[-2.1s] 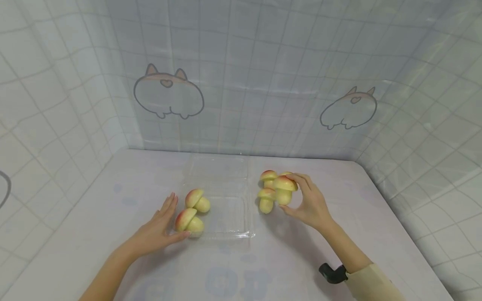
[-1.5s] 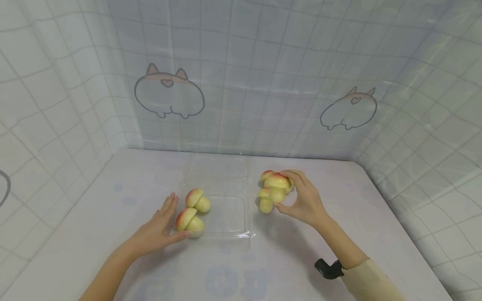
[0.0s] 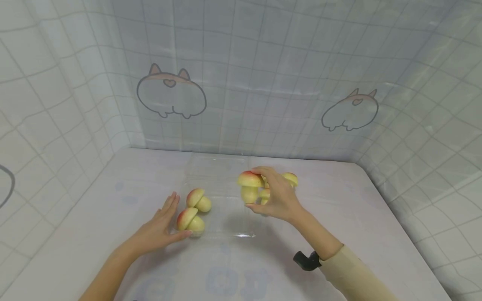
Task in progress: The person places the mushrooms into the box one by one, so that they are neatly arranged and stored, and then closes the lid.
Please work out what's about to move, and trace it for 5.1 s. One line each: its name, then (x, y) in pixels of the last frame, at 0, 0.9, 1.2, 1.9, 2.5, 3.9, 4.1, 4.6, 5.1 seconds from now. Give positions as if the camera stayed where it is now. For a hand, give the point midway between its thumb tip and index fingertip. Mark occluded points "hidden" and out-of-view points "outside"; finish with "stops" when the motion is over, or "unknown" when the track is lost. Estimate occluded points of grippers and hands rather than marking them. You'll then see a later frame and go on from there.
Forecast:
yellow toy mushroom with red-tinted cap: (250, 186) (241, 187) (236, 188) (226, 193) (225, 198) (219, 200) stops
right hand: (243, 189) (235, 190) (229, 191) (218, 196) (217, 202) (213, 202) (213, 202) (215, 197) (228, 193)

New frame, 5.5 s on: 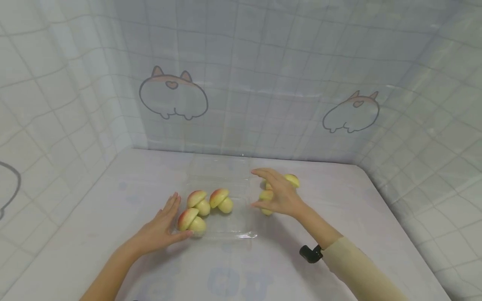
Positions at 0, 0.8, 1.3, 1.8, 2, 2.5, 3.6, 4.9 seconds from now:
yellow toy mushroom with red-tinted cap: (267, 201) (267, 201) (267, 201) (267, 201) (267, 201) (267, 201) (269, 201) (264, 188)
right hand: (246, 190) (265, 192) (269, 196) (264, 196) (262, 197) (260, 201) (260, 204) (259, 191)

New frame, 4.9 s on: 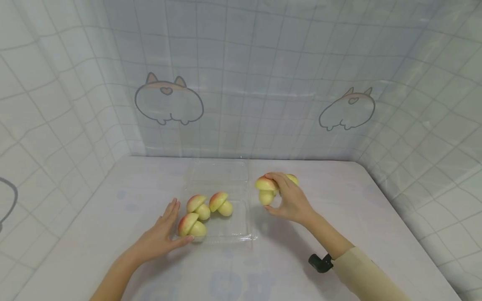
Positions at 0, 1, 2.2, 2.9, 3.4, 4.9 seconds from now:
yellow toy mushroom with red-tinted cap: (265, 190) (251, 191) (225, 207) (222, 220) (220, 224) (220, 226)
right hand: (260, 192) (245, 194) (219, 211) (214, 223) (214, 226) (220, 218)

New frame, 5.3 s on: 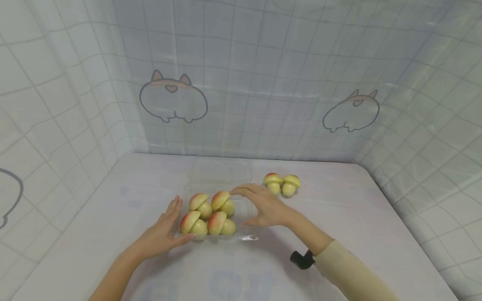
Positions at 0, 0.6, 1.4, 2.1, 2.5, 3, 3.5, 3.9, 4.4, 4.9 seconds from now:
right hand: (229, 211) (241, 205) (264, 196) (281, 193) (284, 191) (283, 190) (282, 186) (282, 186) (281, 190) (285, 194)

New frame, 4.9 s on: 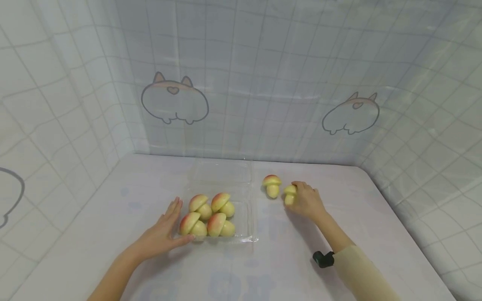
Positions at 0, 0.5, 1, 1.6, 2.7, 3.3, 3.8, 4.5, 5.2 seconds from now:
yellow toy mushroom with red-tinted cap: (291, 195) (287, 191) (271, 184) (249, 195) (240, 202) (239, 204) stops
right hand: (285, 196) (280, 192) (262, 186) (239, 197) (232, 205) (232, 206) (231, 206) (229, 205) (239, 200)

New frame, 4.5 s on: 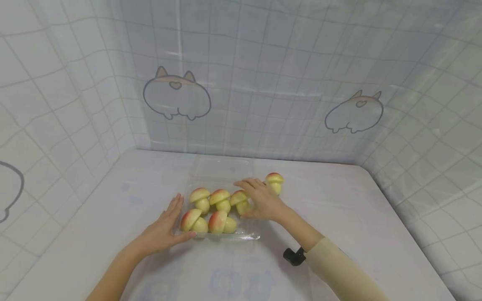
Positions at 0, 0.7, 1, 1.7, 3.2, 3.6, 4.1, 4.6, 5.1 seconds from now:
yellow toy mushroom with red-tinted cap: (274, 183) (274, 183) (274, 183) (274, 183) (274, 183) (277, 185) (277, 190) (273, 183) (262, 188)
right hand: (231, 202) (240, 197) (245, 196) (263, 191) (268, 185) (267, 186) (268, 193) (263, 187) (250, 192)

